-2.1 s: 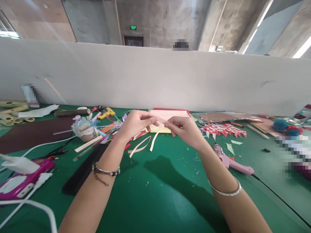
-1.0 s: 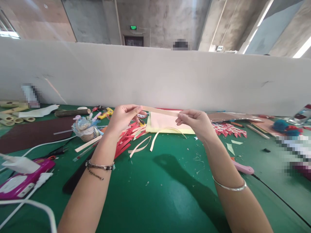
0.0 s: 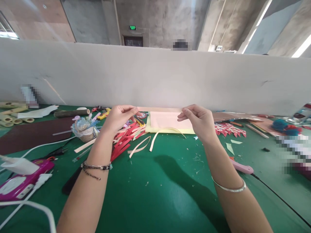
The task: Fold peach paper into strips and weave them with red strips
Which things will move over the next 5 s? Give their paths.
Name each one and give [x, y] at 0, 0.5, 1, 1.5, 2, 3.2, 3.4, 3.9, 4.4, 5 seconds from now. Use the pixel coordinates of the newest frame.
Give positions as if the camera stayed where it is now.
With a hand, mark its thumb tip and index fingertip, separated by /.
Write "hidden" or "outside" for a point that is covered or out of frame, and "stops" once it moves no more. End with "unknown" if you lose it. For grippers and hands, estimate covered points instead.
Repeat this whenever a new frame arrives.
peach paper strip: [159, 109] [164, 125] [162, 147] [155, 158] stops
peach paper strip: [158, 132] [158, 132] [158, 132] [158, 132] [155, 140] [147, 186] [146, 181] [152, 156] [149, 169] [148, 159]
left hand: [138, 108]/[140, 112] [166, 125]/[167, 134] [134, 128]/[129, 133] [141, 131]/[138, 135] [145, 134]/[146, 135] [159, 144]/[176, 160] [161, 150]/[170, 162] [163, 155]/[163, 168] [167, 165]/[161, 172] [162, 160]/[160, 171]
right hand: [184, 109]/[182, 114] [171, 122]/[170, 127] [167, 136]/[168, 140] [169, 135]/[159, 126] [166, 133]/[162, 132] [168, 150]/[161, 153] [168, 151]/[159, 153] [164, 152]/[163, 150] [162, 156]/[168, 154] [166, 156]/[168, 163]

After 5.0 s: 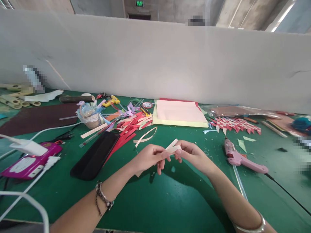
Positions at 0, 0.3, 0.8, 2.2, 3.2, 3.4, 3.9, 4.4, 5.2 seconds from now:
peach paper strip: [165, 154] [164, 147] [164, 154] [166, 155] [165, 156] [166, 155] [166, 153] [166, 151] [166, 147]
left hand: [172, 153]/[168, 163] [164, 146]/[156, 155] [168, 155]/[165, 162] [166, 154]/[166, 155] [167, 155]/[166, 159] [168, 152]/[166, 158] [167, 152]/[167, 156] [164, 150]/[165, 154] [155, 142]/[157, 145]
right hand: [177, 149]/[178, 156] [181, 143]/[185, 150] [169, 156]/[167, 156] [170, 157]/[169, 160] [169, 157]/[170, 165] [168, 157]/[169, 162] [171, 154]/[171, 162] [173, 156]/[170, 158] [178, 152]/[177, 155]

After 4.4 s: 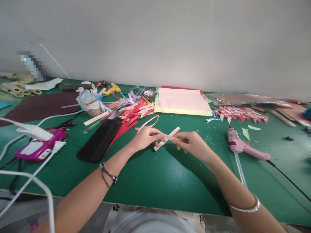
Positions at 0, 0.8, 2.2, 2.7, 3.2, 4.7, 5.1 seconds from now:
peach paper strip: [167, 137] [167, 132] [166, 125] [165, 134] [166, 134] [168, 133] [170, 143]
left hand: [165, 137]/[166, 140] [155, 129]/[157, 132] [155, 124]/[156, 127] [164, 134]/[166, 137] [163, 131]/[164, 135] [162, 126]/[161, 121] [166, 143]/[161, 153]
right hand: [173, 141]/[170, 144] [179, 138]/[178, 141] [185, 126]/[183, 121] [171, 137]/[170, 144] [171, 137]/[171, 145] [177, 133]/[175, 139] [177, 140]/[180, 149]

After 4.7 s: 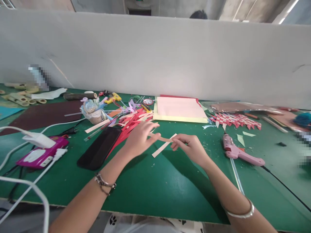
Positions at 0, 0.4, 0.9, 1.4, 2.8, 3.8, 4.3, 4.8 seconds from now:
peach paper strip: [165, 140] [166, 149] [155, 165] [157, 160] [168, 146] [163, 154] stops
curled peach paper strip: [151, 128] [151, 128] [151, 128] [151, 128] [151, 128] [149, 133] [152, 135] [147, 141]
left hand: [160, 133]/[159, 128] [164, 150]/[159, 159] [155, 161]/[152, 168] [172, 154]/[166, 169] [142, 155]/[139, 166] [151, 143]/[149, 147] [143, 150]/[141, 139] [145, 156]/[137, 142]
right hand: [174, 140]/[172, 146] [174, 146]/[176, 155] [178, 153]/[182, 161] [171, 152]/[180, 160] [186, 141]/[195, 149] [173, 144]/[167, 139] [168, 156]/[161, 150] [169, 155]/[162, 149]

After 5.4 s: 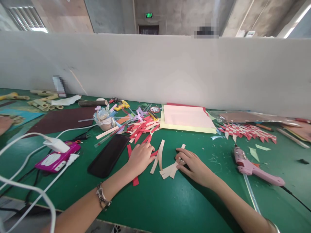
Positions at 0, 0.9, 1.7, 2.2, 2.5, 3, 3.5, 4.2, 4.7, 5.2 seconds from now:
curled peach paper strip: [158, 156] [158, 156] [181, 141] [211, 138] hidden hidden hidden [194, 121] [193, 127] [197, 125]
red paper strip: [151, 155] [151, 153] [145, 147] [163, 127] [176, 124] [178, 123] [176, 124] [175, 123] [177, 121] [178, 121]
left hand: [153, 156]/[153, 153] [156, 144]/[155, 147] [151, 137]/[152, 138] [165, 123]/[164, 121] [180, 118]/[179, 120] [179, 115]/[180, 120] [180, 117]/[176, 125] [176, 116]/[180, 120] [179, 120]/[181, 123] [177, 117]/[180, 119]
right hand: [178, 165]/[176, 162] [167, 145]/[168, 144] [177, 133]/[176, 132] [190, 117]/[185, 126] [186, 118]/[187, 121] [192, 115]/[193, 116] [195, 120]/[198, 118] [185, 124]/[184, 116] [184, 126]/[180, 119] [181, 128]/[179, 120]

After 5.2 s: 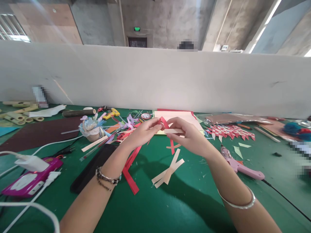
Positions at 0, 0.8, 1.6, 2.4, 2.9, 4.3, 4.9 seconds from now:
curled peach paper strip: [173, 133] [179, 142] [177, 140] [191, 135] [178, 144] [169, 154] [175, 133]
red paper strip: [166, 127] [165, 130] [160, 141] [162, 139] [159, 139] [167, 130] [162, 126]
left hand: [164, 124]/[168, 126] [164, 125]/[169, 119] [161, 123]/[163, 124] [160, 124]/[162, 125] [160, 124]/[162, 123] [165, 125]/[166, 122] [160, 119]/[162, 117]
right hand: [168, 135]/[166, 126] [171, 129]/[172, 127] [169, 131]/[169, 133] [184, 124]/[177, 114] [179, 134]/[173, 132] [184, 137]/[184, 143] [196, 127]/[196, 131]

